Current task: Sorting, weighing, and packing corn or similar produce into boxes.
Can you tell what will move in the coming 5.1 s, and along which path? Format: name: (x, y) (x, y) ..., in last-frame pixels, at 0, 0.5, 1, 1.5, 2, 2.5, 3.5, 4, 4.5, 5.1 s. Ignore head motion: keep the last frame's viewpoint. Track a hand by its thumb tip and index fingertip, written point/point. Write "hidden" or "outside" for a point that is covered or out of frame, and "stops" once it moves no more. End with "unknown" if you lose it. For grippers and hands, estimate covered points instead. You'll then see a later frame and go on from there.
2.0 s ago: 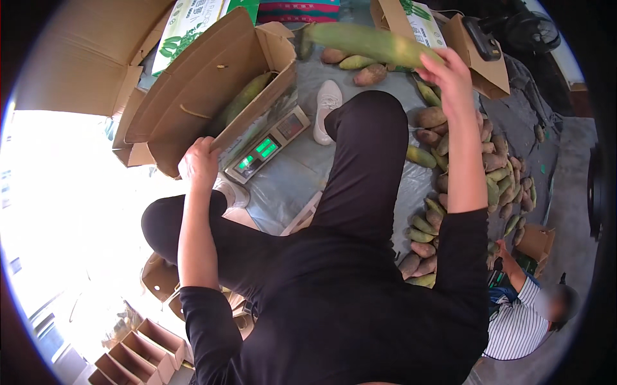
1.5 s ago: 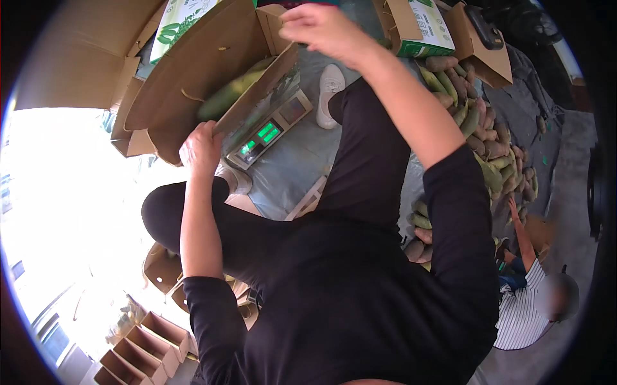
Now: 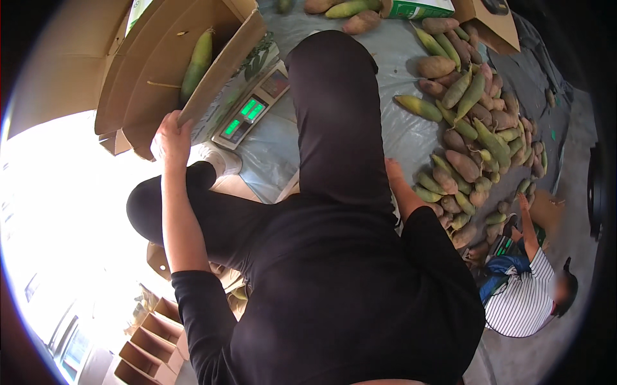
short green radish: hidden hidden hidden hidden (413, 165) (428, 60) (214, 56) stops
left hand: (189, 121)/(184, 114) (189, 120)/(184, 112) (188, 124)/(183, 115) (187, 122)/(182, 111) (177, 119)/(171, 109) (179, 123)/(173, 114) (177, 126)/(172, 117) (177, 125)/(172, 117) stops
right hand: (378, 168)/(382, 162) (383, 170)/(382, 169) (382, 167)/(382, 170) (395, 177)/(396, 174) (420, 152)/(416, 153) (456, 56)/(448, 56) (200, 21)/(203, 18) outside outside outside

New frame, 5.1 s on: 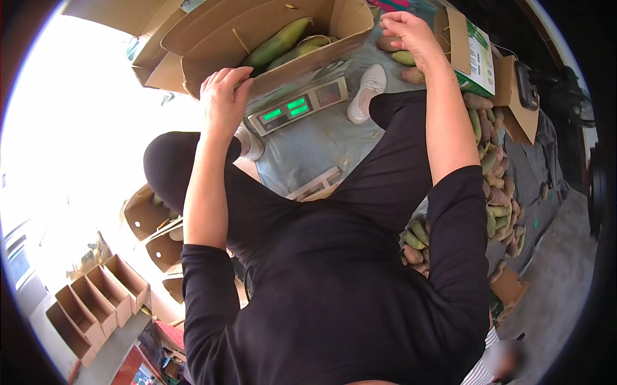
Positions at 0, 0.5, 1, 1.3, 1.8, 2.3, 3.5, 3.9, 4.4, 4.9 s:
cardboard box of red and green radishes: (167, 250) (167, 250) (167, 250) (167, 250) (167, 250) (167, 250) (198, 265) (207, 271) (209, 280) (209, 280)
cardboard box of green radishes: (150, 212) (150, 212) (150, 212) (150, 212) (150, 212) (150, 212) (150, 212) (150, 212) (150, 212) (164, 213)
left hand: (249, 80)/(249, 70) (205, 74)/(206, 58) (164, 203)/(157, 193) (189, 230)/(169, 221) (207, 253)/(205, 259) (211, 260)/(209, 262) (222, 282)/(221, 282) (226, 288)/(227, 289) (185, 234)/(168, 225) (198, 219)/(192, 223)
right hand: (387, 19)/(383, 17) (376, 15)/(373, 14) (381, 16)/(376, 14) (389, 18)/(385, 16) (387, 16)/(382, 15) (387, 22)/(383, 21) (385, 23)/(382, 23) (382, 21)/(378, 20) (384, 22)/(380, 20) (374, 27)/(371, 26)

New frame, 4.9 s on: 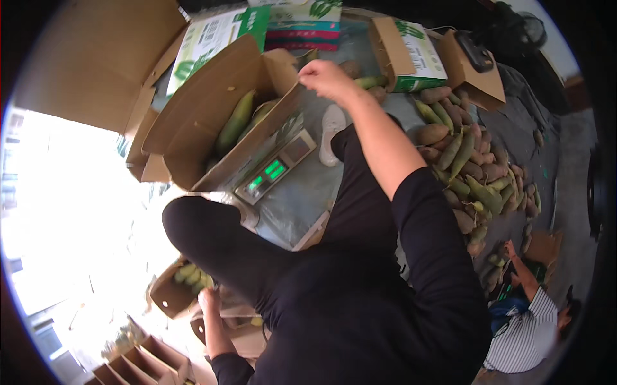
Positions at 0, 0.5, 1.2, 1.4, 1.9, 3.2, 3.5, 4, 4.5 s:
green and white cardboard gift box: (229, 120) (222, 120) (221, 115) (227, 119) (232, 121) (170, 255) (168, 255) (154, 235) hidden
cardboard box of green radishes: (183, 287) (193, 295) (200, 293) (200, 293) (200, 293) (200, 293) (200, 293) (200, 293) hidden
green and white cardboard gift box: (214, 43) (214, 43) (214, 43) (214, 43) (214, 43) (214, 43) (214, 43) (214, 43) (226, 46)
left hand: (217, 288)/(213, 293) (233, 313)/(231, 306) (169, 175)/(170, 183) (180, 171)/(180, 184) (190, 174)/(191, 184) (148, 283)/(148, 285) (150, 271)/(150, 271) (139, 174)/(140, 169) (238, 103)/(243, 93)
right hand: (301, 79)/(300, 78) (292, 77)/(293, 76) (283, 80)/(283, 74) (286, 56)/(291, 48) (279, 64)/(286, 60) (191, 213)/(194, 212) (226, 170)/(231, 167) (258, 152)/(257, 150) (261, 136)/(262, 129)

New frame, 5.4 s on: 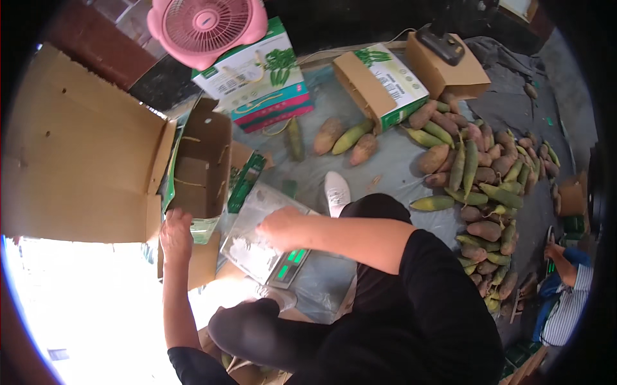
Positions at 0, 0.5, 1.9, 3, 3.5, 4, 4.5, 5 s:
green and white cardboard gift box: (198, 168) (218, 217) (216, 240) (217, 242) (217, 243) (220, 242) (224, 241) (227, 232)
long green radish: (470, 166) (470, 166) (470, 166) (470, 166) (470, 166) (469, 164) (473, 155) (431, 148)
left hand: (185, 223)/(186, 222) (204, 297)/(204, 295) (244, 270)/(240, 261) (239, 277)/(236, 269) (239, 275)/(236, 269) (242, 276)/(239, 271) (250, 274)/(244, 270) (256, 275)/(249, 269)
right hand: (275, 243)/(272, 237) (284, 256)/(279, 254) (238, 250)/(225, 237) (449, 200)/(452, 202) (459, 195)/(458, 195) (463, 198)/(465, 197) (480, 167)/(481, 162) (462, 122)/(460, 116)

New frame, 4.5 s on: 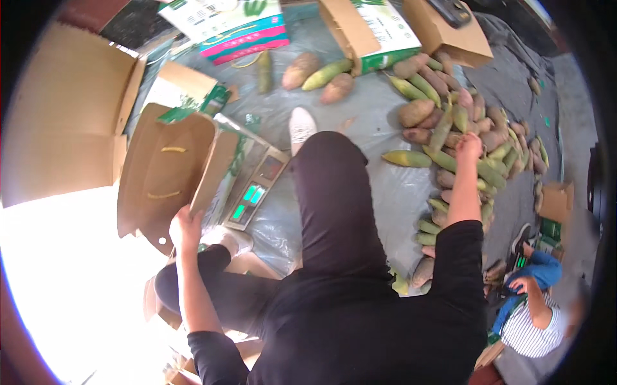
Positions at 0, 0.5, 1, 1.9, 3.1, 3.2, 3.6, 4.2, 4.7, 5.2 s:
long green radish: (461, 119) (413, 93) (122, 182) hidden (210, 169) stops
yellow-green radish: (407, 159) (407, 159) hidden hidden (399, 162) (397, 153) (371, 108) (178, 161) (203, 188) hidden
right hand: (466, 134)/(468, 129) (455, 70)/(453, 63) (78, 148)/(75, 143) (296, 56)/(294, 52) (395, 163)/(395, 156) (394, 161)/(395, 151) (380, 109)/(384, 89) (172, 171)/(157, 150) (173, 178)/(173, 166) (340, 141)/(341, 136)

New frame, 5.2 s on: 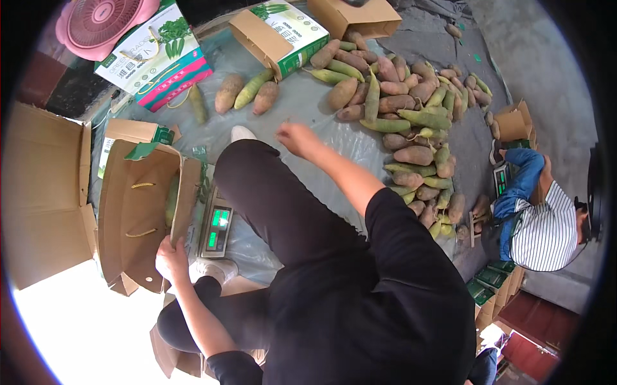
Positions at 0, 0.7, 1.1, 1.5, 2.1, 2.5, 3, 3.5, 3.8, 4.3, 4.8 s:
tapered green radish: (372, 98) (372, 98) (372, 98) (371, 96) (364, 116) (330, 102) (125, 162) (151, 200) (166, 219) hidden hidden
right hand: (280, 140)/(280, 135) (361, 146)/(366, 139) (372, 122)/(382, 118) (364, 117)/(379, 117) (357, 124)/(359, 128) (342, 120)/(338, 116) (167, 128)/(158, 114) (149, 245)/(142, 234) (141, 199)/(134, 186) (333, 151)/(333, 150) (410, 134)/(408, 136)

